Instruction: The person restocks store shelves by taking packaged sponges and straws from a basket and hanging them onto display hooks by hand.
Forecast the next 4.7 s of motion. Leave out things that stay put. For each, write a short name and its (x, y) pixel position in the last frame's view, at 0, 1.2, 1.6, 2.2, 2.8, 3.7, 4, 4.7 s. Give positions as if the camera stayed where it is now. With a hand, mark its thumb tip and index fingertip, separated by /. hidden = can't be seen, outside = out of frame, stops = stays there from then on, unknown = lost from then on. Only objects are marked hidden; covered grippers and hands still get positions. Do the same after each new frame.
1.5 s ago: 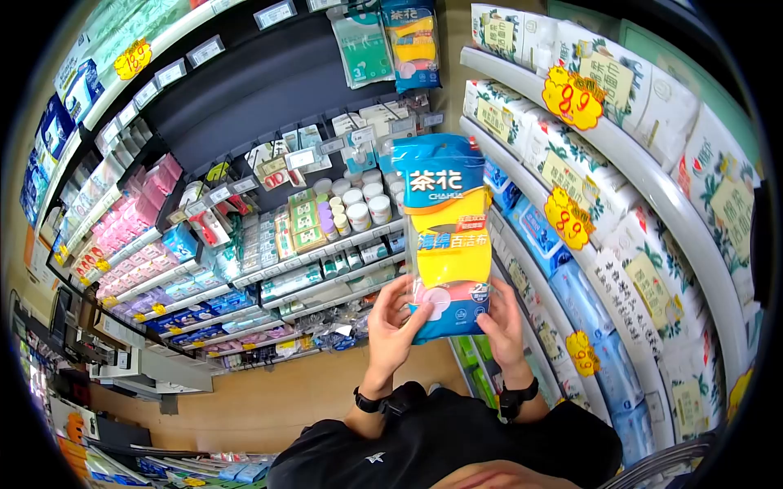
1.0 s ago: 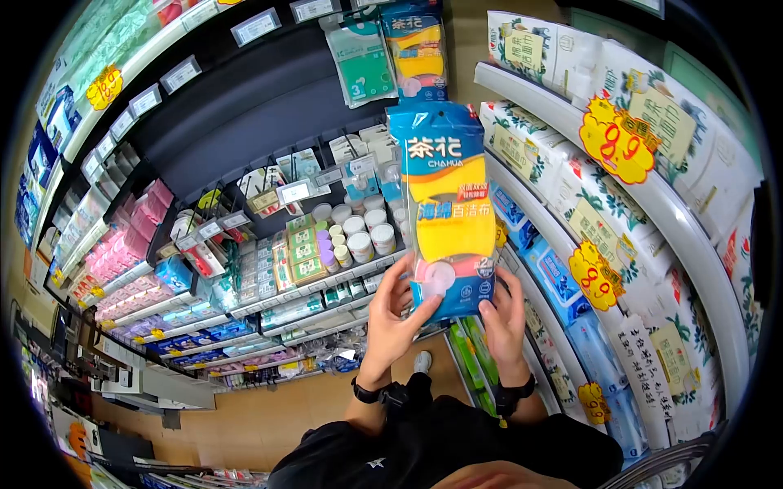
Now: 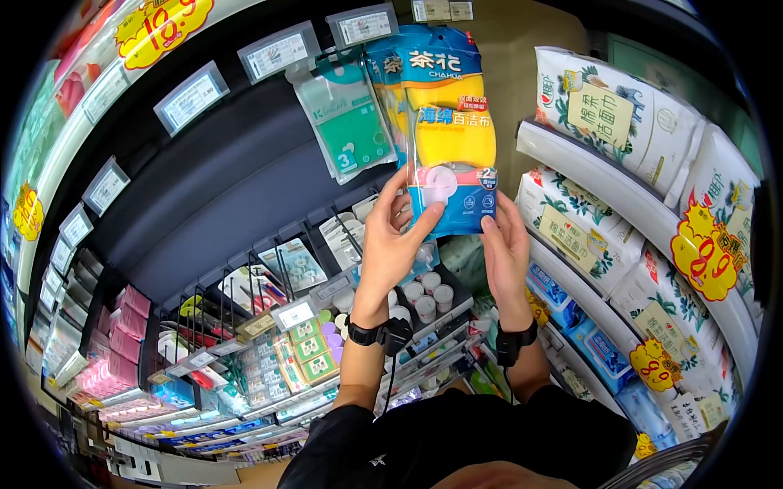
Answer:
blue and yellow sponge pack: (449, 128) (424, 112) (487, 130) stops
left hand: (440, 208)/(412, 166) (267, 449)/(255, 463) (128, 369)/(110, 269) (149, 463)/(145, 370) (532, 456)/(529, 421) outside outside unknown
right hand: (485, 219)/(489, 191) (472, 179)/(476, 159) (446, 230)/(465, 193) (434, 302)/(442, 256) (466, 438)/(466, 398) outside outside outside

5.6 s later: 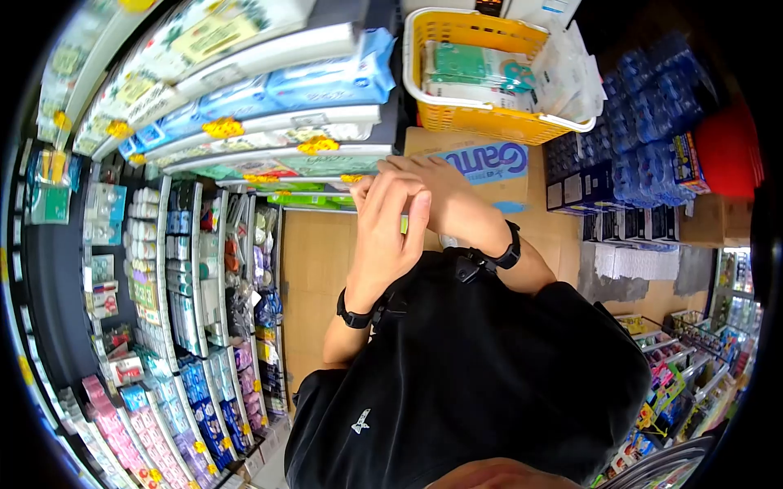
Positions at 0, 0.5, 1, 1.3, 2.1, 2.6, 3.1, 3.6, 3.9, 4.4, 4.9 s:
green and white Kohlays pack: (480, 68) (480, 68) (495, 66) (488, 70) (489, 62) (524, 22) (453, 76) (255, 232) (212, 311) (190, 325) (131, 295)
left hand: (427, 193)/(422, 199) (574, 181)/(586, 152) (503, 49)/(491, 39) (489, 65)/(480, 44) (488, 51)/(480, 41) (513, 24)/(498, 12) (448, 119)/(416, 79) (258, 276)/(241, 260) (224, 342)/(212, 329) (197, 359)/(181, 348) (137, 321)/(130, 317)
right hand: (398, 195)/(389, 173) (519, 106)/(515, 94) (546, 80)/(533, 75) (539, 80)/(529, 77) (540, 80)/(528, 74) (553, 79)/(559, 60) (514, 123)/(511, 104) (335, 231)/(326, 211) (261, 303)/(254, 284) (223, 309)/(218, 298) (172, 278)/(164, 268)

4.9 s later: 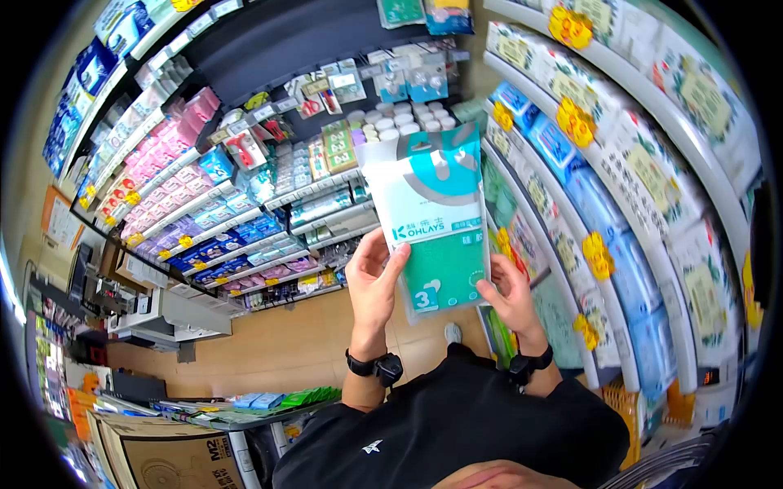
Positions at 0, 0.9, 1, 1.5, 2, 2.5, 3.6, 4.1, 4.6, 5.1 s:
green and white Kohlays pack: (434, 222) (440, 68) (437, 57) (427, 12) outside outside outside stops
left hand: (408, 248)/(398, 225) (407, 9)/(399, 11) (404, 5)/(398, 6) outside outside outside (406, 4)/outside (452, 135)/(446, 109) (443, 194)/(438, 177) (415, 286)/(409, 271)
right hand: (478, 284)/(478, 260) (478, 110)/(477, 98) (474, 94)/(474, 84) (453, 37)/(455, 33) (444, 19)/(447, 15) (443, 17)/(445, 14) (430, 68)/(432, 55) (421, 126)/(417, 109) (409, 167)/(410, 154) (388, 245)/(393, 228)

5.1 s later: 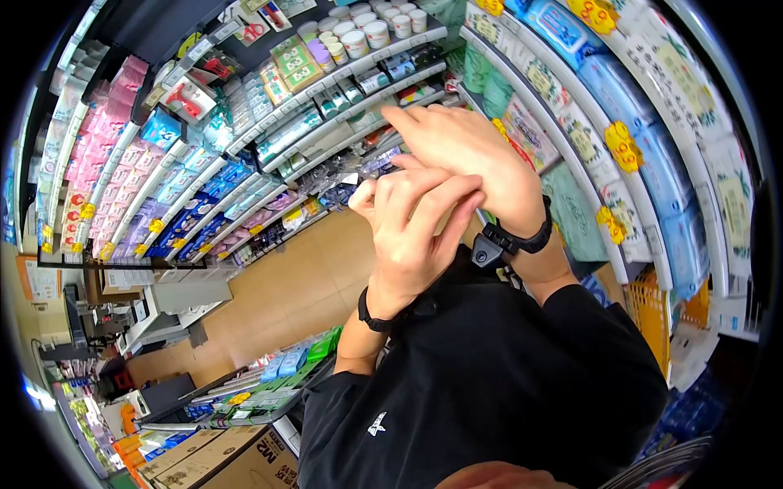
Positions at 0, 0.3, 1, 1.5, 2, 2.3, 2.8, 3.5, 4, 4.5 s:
green and white Kohlays pack: hidden hidden hidden (667, 291) (667, 291) (667, 291) (667, 291) (665, 290) (695, 292) (710, 330)
left hand: (472, 197)/(470, 179) (496, 275)/(497, 273) (549, 419)/(568, 373) (626, 364)/(653, 350) (679, 365)/(681, 366) (698, 335)/(697, 327) (675, 297)/(682, 283) (677, 295)/(680, 286) (705, 304)/(709, 289) (719, 339)/(723, 323)
right hand: (410, 149)/(413, 126) (435, 200)/(450, 180) (542, 255)/(567, 213) (640, 307)/(651, 282) (657, 353)/(668, 342) (671, 370)/(679, 362) (671, 386)/(676, 378) (673, 377)/(676, 369) (672, 376)/(676, 367) (680, 376)/(690, 367)

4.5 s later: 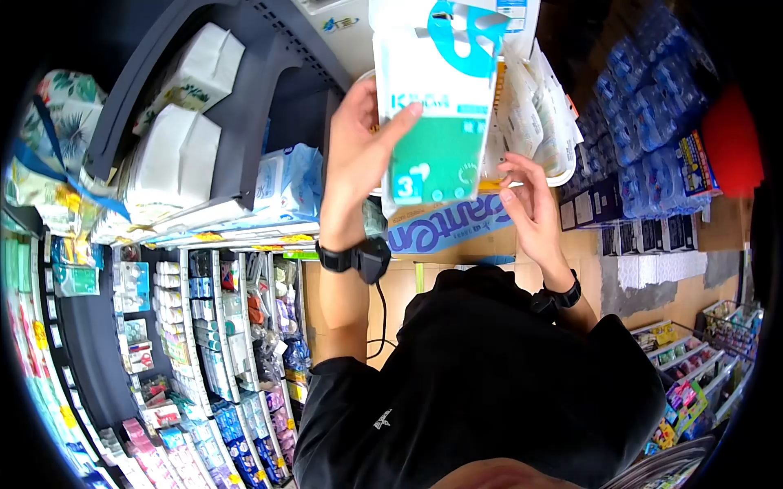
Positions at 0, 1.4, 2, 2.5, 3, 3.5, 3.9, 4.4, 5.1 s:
green and white Kohlays pack: (438, 108) (217, 407) (194, 395) (158, 358) (126, 328) (97, 320) (75, 312) (67, 312) (66, 315)
left hand: (419, 109)/(400, 89) (238, 437)/(229, 430) (210, 423)/(202, 417) (183, 380)/(171, 378) (164, 350)/(151, 357) (132, 333)/(124, 337) (104, 315)/(98, 317) (93, 307)/(86, 310) (91, 308)/(86, 310)
right hand: (500, 196)/(503, 162) (251, 402)/(236, 388) (238, 399)/(229, 387) (194, 353)/(188, 344) (157, 320)/(154, 314) (123, 305)/(121, 300) (102, 287)/(99, 284) (90, 281)/(89, 279) (89, 281)/(87, 279)

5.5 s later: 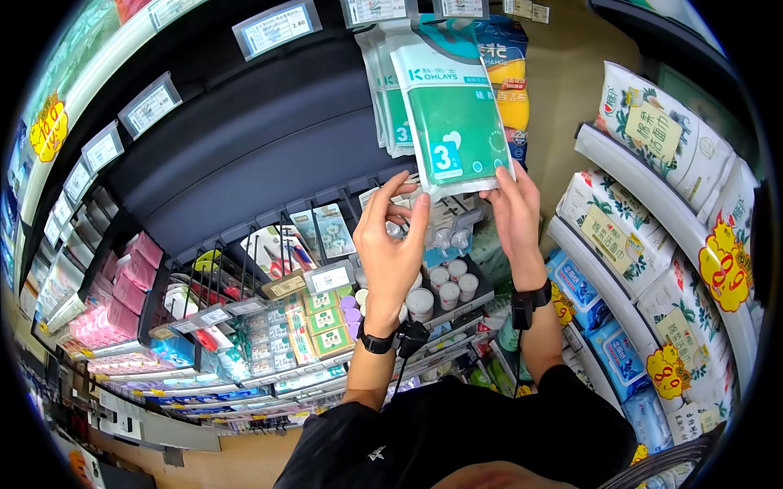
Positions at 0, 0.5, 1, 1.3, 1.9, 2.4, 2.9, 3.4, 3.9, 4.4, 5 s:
green and white Kohlays pack: (450, 104) (620, 222) stops
left hand: (423, 201)/(407, 178) (411, 244)/(399, 221) (539, 389)/(509, 312) (547, 432)/(539, 387) outside/(538, 484) outside outside unknown
right hand: (503, 167)/(489, 154) (472, 181)/(477, 164) (492, 298)/(504, 257) (506, 372)/(519, 333) (514, 461)/(519, 442) outside unknown

